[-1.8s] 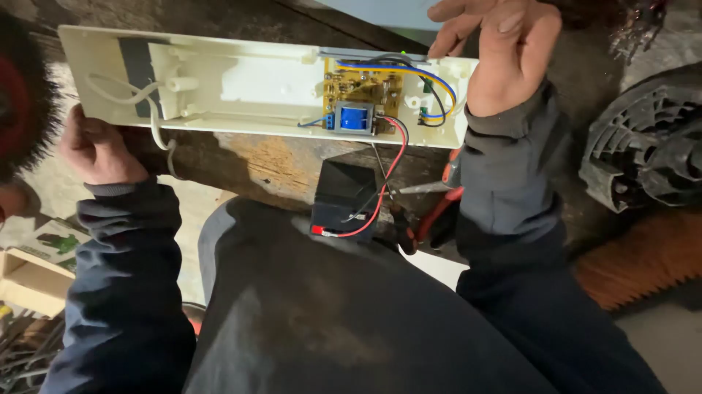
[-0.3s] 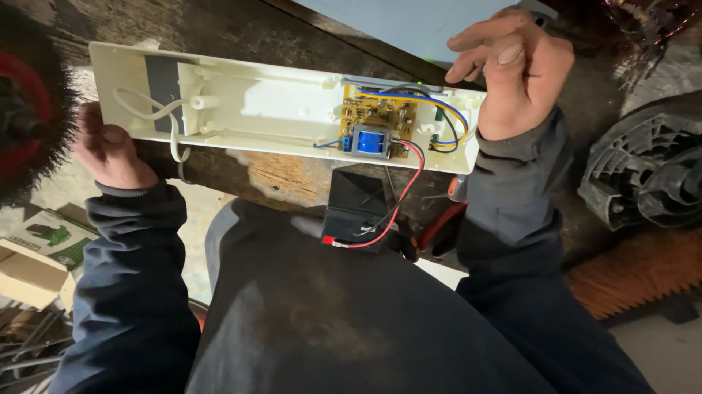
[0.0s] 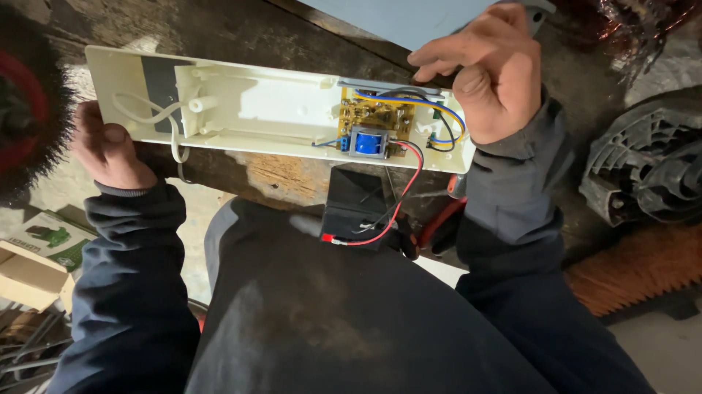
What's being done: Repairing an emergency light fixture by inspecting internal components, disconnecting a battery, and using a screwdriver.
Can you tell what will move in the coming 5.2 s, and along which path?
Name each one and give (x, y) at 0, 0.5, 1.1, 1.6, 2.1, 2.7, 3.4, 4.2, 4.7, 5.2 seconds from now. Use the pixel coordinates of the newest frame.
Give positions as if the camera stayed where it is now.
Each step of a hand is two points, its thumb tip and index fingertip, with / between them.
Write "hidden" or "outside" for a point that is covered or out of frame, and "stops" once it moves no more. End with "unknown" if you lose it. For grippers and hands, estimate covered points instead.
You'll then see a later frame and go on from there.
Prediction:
right hand: (470, 89)/(424, 55) (459, 94)/(418, 56) (458, 87)/(419, 57) (453, 81)/(419, 55) (445, 83)/(415, 50) (463, 94)/(418, 58) (459, 83)/(413, 58) (451, 83)/(418, 58) (455, 82)/(417, 56) (448, 75)/(417, 60)

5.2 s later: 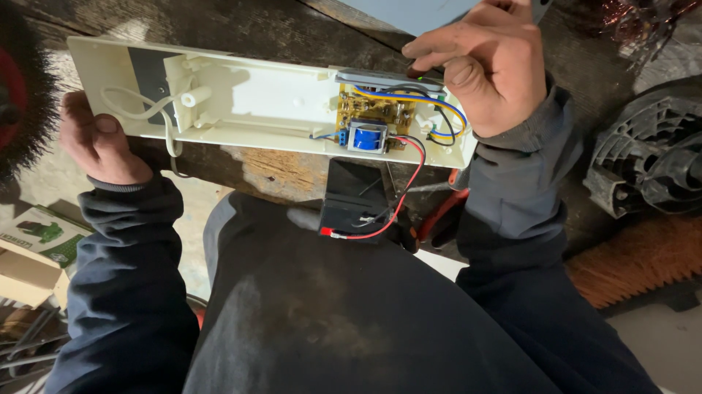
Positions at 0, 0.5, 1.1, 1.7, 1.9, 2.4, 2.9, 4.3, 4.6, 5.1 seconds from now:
white emergency light fixture housing: (273, 102) (274, 101) (274, 99) (274, 100) (273, 100) (272, 99) (273, 100) (288, 94) (288, 88) (286, 89)
left hand: (104, 119)/(110, 97) (105, 116)/(120, 104) (105, 118)/(112, 91) (104, 117)/(119, 98) (104, 119)/(118, 95) (102, 118)/(117, 98) (105, 121)/(116, 96) (141, 123)/(141, 100) (144, 124)/(139, 90) (134, 131)/(132, 102)
right hand: (455, 69)/(422, 51) (434, 75)/(420, 51) (436, 73)/(423, 50) (430, 69)/(422, 53) (431, 68)/(423, 54) (434, 71)/(423, 52) (435, 70)/(422, 51) (451, 79)/(430, 48) (455, 66)/(438, 51) (475, 67)/(439, 49)

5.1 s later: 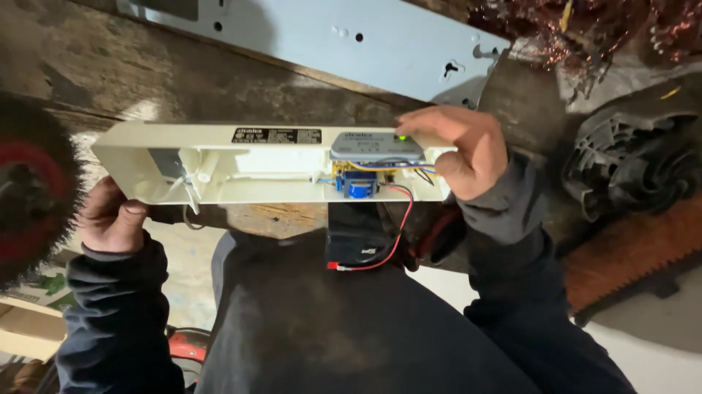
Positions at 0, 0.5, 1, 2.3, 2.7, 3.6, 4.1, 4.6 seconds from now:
left hand: (138, 207)/(133, 179) (138, 196)/(135, 170) (134, 191)/(133, 165) (130, 190)/(130, 162) (126, 189)/(128, 162) (128, 186)/(123, 156) (147, 185)/(134, 162) (147, 185)/(138, 165)
right hand: (436, 159)/(407, 126) (427, 156)/(404, 123) (429, 156)/(404, 119) (409, 144)/(411, 127) (413, 145)/(409, 126) (414, 147)/(412, 123) (426, 156)/(419, 134) (436, 135)/(427, 129)

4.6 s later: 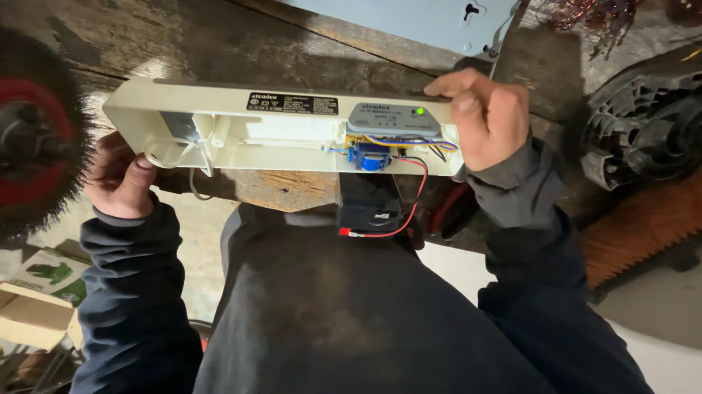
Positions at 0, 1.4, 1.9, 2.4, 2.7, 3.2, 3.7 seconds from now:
white emergency light fixture housing: (283, 129) (279, 109) (283, 109) (290, 112) (283, 113) stops
left hand: (149, 157)/(140, 138) (72, 150)/(84, 145) (74, 144)/(85, 142) (109, 140)/(121, 129) (91, 146)/(100, 137) (86, 144)/(93, 145) (98, 140)/(110, 128)

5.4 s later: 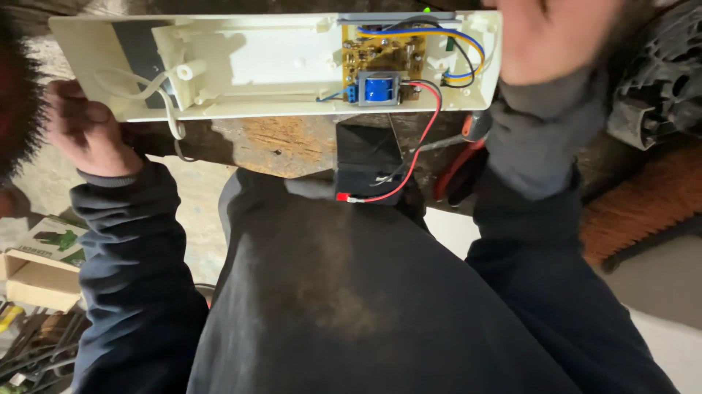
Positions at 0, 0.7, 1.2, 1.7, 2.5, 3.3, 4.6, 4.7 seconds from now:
white emergency light fixture housing: (280, 66) (284, 53) (283, 50) (280, 56) (292, 59) (300, 53) stops
long black-handled screwdriver: (408, 173) (414, 164) (489, 197) (696, 202) (575, 60) (566, 41) (557, 30) (555, 29)
left hand: (77, 99)/(87, 88) (90, 109)/(95, 78) (77, 100)/(97, 72) (73, 98)/(81, 63) (84, 98)/(94, 66) (87, 91)/(104, 65) (85, 94)/(103, 90) (86, 92)/(104, 82)
right hand: outside (404, 195)/(437, 182) (499, 235)/(522, 204) outside (672, 30)/(646, 16) (644, 21)/outside outside outside

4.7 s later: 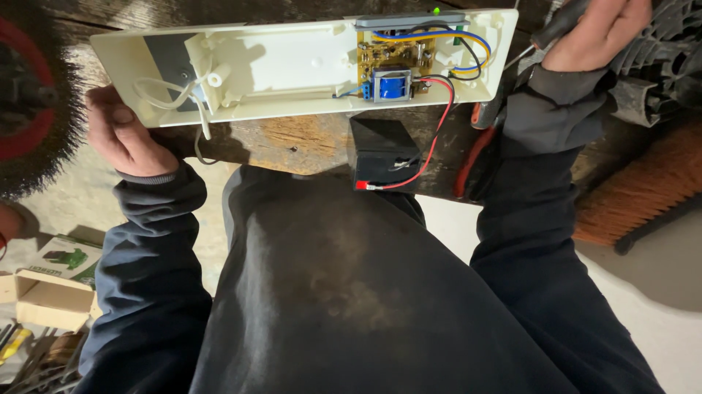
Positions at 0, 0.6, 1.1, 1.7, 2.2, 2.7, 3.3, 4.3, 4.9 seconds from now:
white emergency light fixture housing: (309, 66) (309, 67) (309, 69) (309, 71) (313, 67) (310, 75) (315, 74) (313, 73) (312, 80)
long black-handled screwdriver: (541, 42) (538, 42) (534, 43) (533, 44) (530, 33) (514, 50) (514, 50) (514, 50) hidden
left hand: (120, 108)/(134, 99) (114, 112)/(128, 94) (117, 112)/(126, 119) (113, 118)/(110, 92) (142, 114)/(112, 56) (164, 116)/(128, 54) (174, 107)/(154, 73) (173, 109)/(159, 74) (151, 110)/(133, 64)
right hand: (608, 4)/outside (602, 5)/outside (597, 8)/outside (586, 11)/outside outside (555, 34)/(547, 8) (471, 99)/(434, 61) (531, 92)/(442, 29) (489, 109)/(433, 43)

